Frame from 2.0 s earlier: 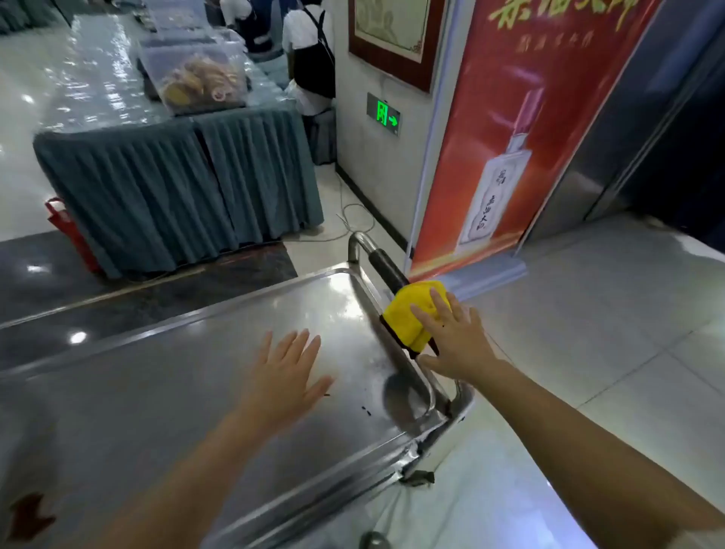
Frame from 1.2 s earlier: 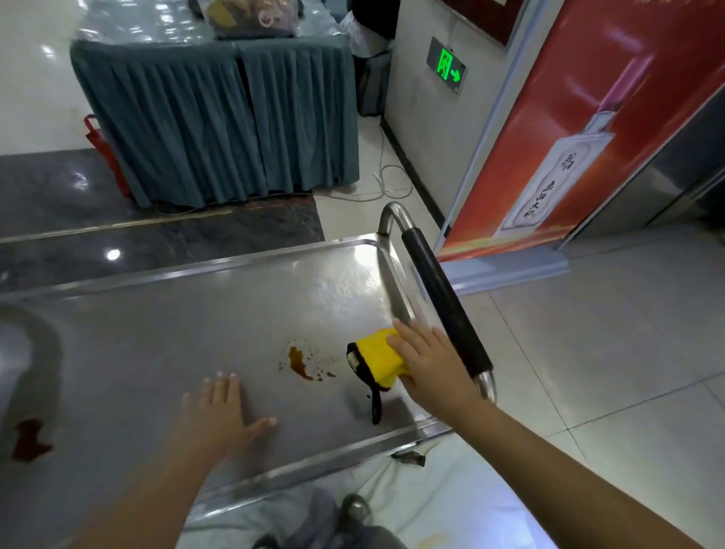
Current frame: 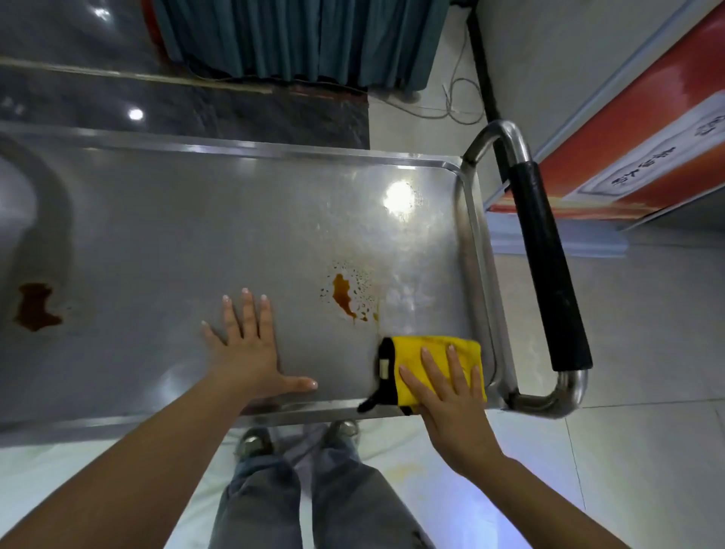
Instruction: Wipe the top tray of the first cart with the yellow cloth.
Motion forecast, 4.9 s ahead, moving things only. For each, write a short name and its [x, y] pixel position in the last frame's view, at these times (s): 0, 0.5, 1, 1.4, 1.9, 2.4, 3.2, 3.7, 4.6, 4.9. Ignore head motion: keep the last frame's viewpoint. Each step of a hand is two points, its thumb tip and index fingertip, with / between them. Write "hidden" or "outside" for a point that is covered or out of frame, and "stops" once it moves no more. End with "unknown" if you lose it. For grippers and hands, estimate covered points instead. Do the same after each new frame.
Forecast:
yellow cloth with black trim: [432, 370] [419, 226] [409, 203] [400, 345] [368, 264] [347, 322] [341, 330] [323, 375] [321, 348] [321, 245]
left hand: [317, 377]/[255, 294] [319, 380]/[258, 294] [320, 377]/[259, 292] [308, 382]/[258, 295] [259, 380]/[220, 288] [262, 343]/[221, 256] [264, 344]/[224, 258] [229, 364]/[211, 279] [229, 384]/[209, 283] [235, 385]/[213, 283]
right hand: [424, 406]/[404, 366] [409, 243]/[393, 215] [409, 216]/[383, 197] [392, 371]/[370, 339] [353, 286]/[339, 252] [334, 360]/[322, 330] [319, 358]/[316, 319] [290, 409]/[299, 361] [293, 385]/[296, 341] [295, 273]/[296, 238]

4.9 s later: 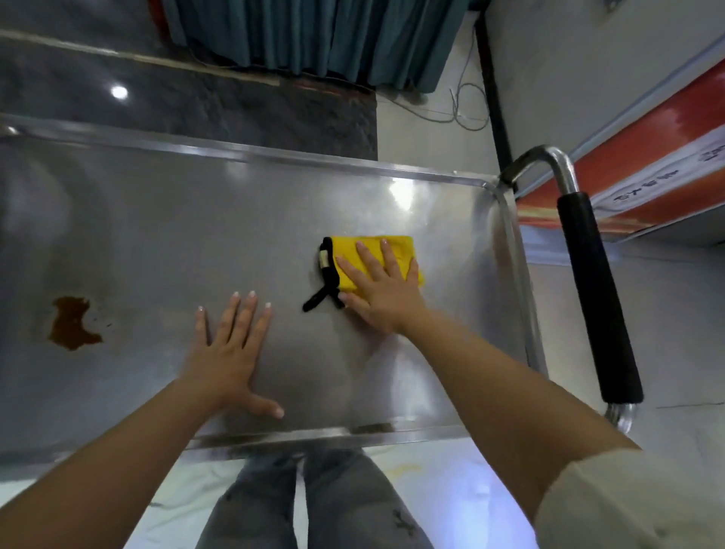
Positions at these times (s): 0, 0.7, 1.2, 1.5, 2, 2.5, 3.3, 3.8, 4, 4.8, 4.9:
yellow cloth with black trim: [370, 265] [365, 236] [333, 329] [315, 258] [284, 348] [265, 197] [231, 350] [152, 383] [133, 421] [73, 394] [67, 355]
left hand: [287, 410]/[260, 301] [294, 399]/[263, 296] [231, 423]/[218, 333] [214, 418]/[214, 343] [199, 419]/[178, 347] [196, 432]/[185, 359] [113, 443]/[61, 377] outside [16, 438]/outside [15, 440]/outside [18, 437]/outside
right hand: [342, 292]/[342, 255] [337, 269]/[335, 231] [311, 373]/[301, 330] [261, 261]/[288, 235] [254, 386]/[256, 335] [229, 225]/[235, 189] [189, 416]/[199, 350] [105, 433]/[127, 370] [85, 480]/[106, 411] [56, 446]/[33, 396] [46, 405]/[30, 355]

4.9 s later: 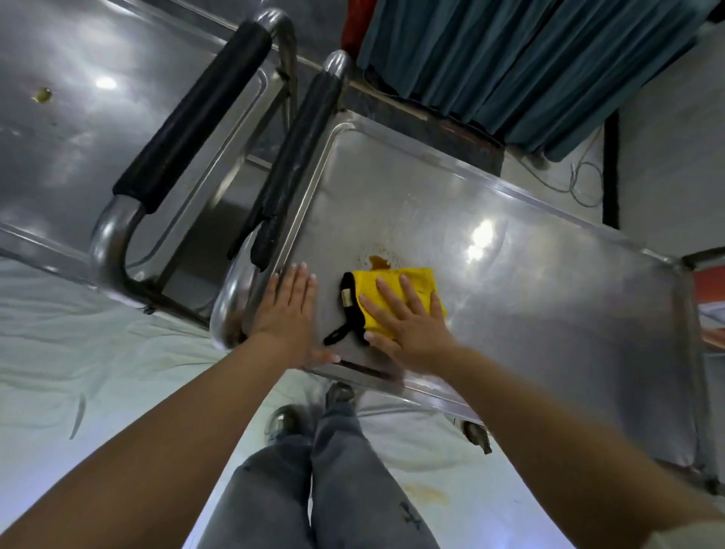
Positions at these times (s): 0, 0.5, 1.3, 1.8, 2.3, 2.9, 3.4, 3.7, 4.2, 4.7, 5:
yellow cloth with black trim: [392, 301] [410, 325] [401, 153] [436, 237] [402, 310] [390, 313] [410, 326] [380, 313] [533, 380] [529, 380] [533, 331]
left hand: [341, 349]/[310, 268] [359, 335]/[322, 249] [363, 337]/[323, 256] [363, 337]/[325, 254] [336, 347]/[282, 262] [339, 351]/[300, 263] [339, 352]/[312, 270] [336, 348]/[313, 268] [381, 351]/[350, 289] [454, 375]/[437, 329] [438, 363]/[435, 323]
right hand: [368, 333]/[365, 293] [394, 367]/[384, 326] [366, 164]/[370, 143] [395, 261]/[411, 224] [364, 343]/[375, 297] [359, 349]/[363, 309] [351, 340]/[385, 300] [338, 338]/[352, 296] [490, 382]/[511, 354] [513, 407]/[515, 368] [489, 340]/[510, 309]

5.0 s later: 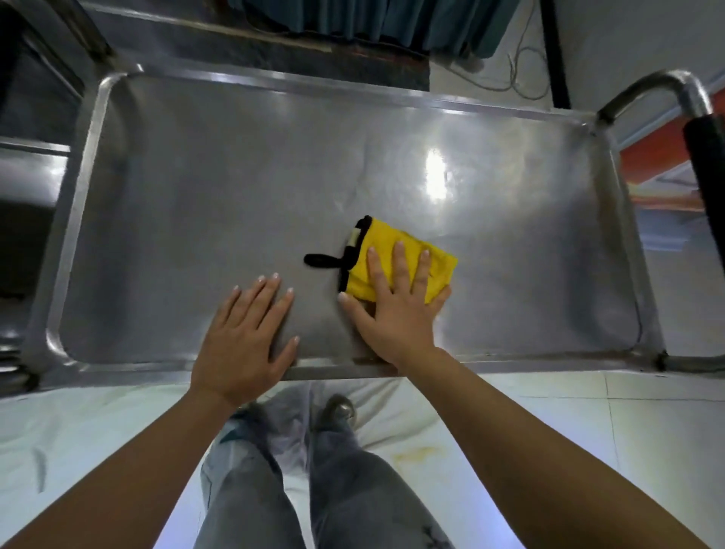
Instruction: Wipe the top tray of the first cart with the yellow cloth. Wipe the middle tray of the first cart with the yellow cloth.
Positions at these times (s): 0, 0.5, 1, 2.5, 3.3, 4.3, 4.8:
yellow cloth with black trim: [399, 266] [386, 193] [384, 273] [432, 367] outside [593, 497] [456, 519]
left hand: [295, 335]/[287, 289] [297, 329]/[286, 282] [294, 329]/[283, 286] [291, 410]/[260, 348] outside [540, 481]/[544, 446] [426, 458]/[439, 460]
right hand: [343, 293]/[371, 247] [356, 225]/[368, 182] [330, 294]/[364, 259] [445, 382]/[421, 341] outside [657, 503]/[627, 454] outside/[487, 493]

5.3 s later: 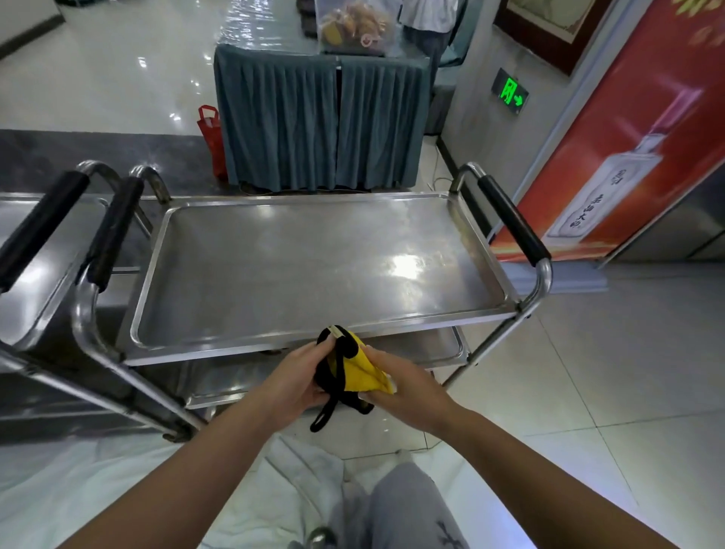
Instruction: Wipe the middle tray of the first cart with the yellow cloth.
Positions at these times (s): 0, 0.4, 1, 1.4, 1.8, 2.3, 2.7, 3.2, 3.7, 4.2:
yellow cloth with black trim: [352, 367] [360, 383] [365, 373] [367, 373] [384, 365] [390, 358] [408, 354] [402, 352] [374, 329] [422, 329]
left hand: [336, 332]/[351, 344] [350, 383]/[358, 369] [366, 357]/[371, 359] [372, 371]/[368, 362] [360, 355]/[357, 344] [357, 355]/[349, 337] [361, 358]/[349, 340] [358, 359]/[349, 342] [358, 361]/[349, 342] [365, 361]/[355, 342]
right hand: [361, 392]/[357, 342] [370, 392]/[361, 376] [368, 382]/[368, 361] [375, 362]/[368, 362] [400, 339]/[401, 348] [370, 360]/[365, 345] [385, 357]/[387, 335] [381, 357]/[382, 334] [353, 335]/[352, 317] [403, 331]/[407, 312]

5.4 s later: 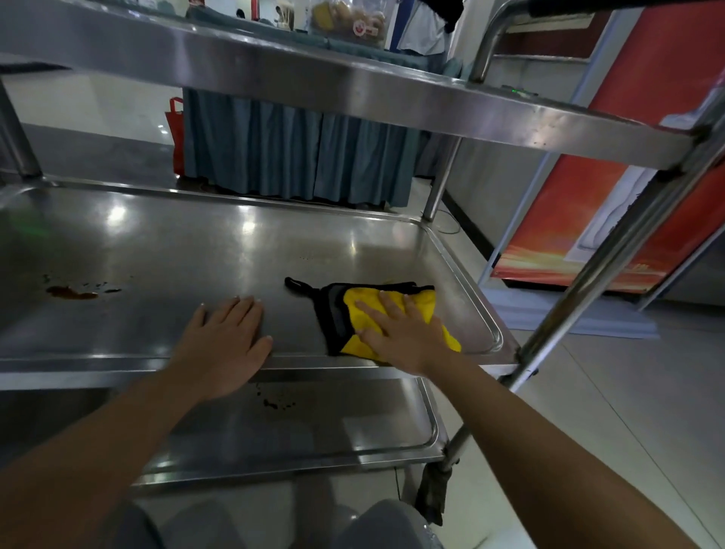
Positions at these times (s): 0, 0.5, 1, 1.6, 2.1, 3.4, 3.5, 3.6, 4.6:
yellow cloth with black trim: [385, 321] [452, 313] [385, 336] [325, 328] [218, 326] [37, 314] [23, 313] outside [130, 317]
left hand: [268, 331]/[259, 295] [278, 336]/[268, 299] [262, 333]/[255, 297] [92, 340]/[52, 297] outside outside outside outside outside
right hand: [358, 329]/[357, 298] [423, 304]/[431, 284] [349, 355]/[358, 312] [284, 336]/[291, 304] [187, 337]/[178, 306] [4, 330]/[2, 297] outside outside [48, 335]/[103, 292]

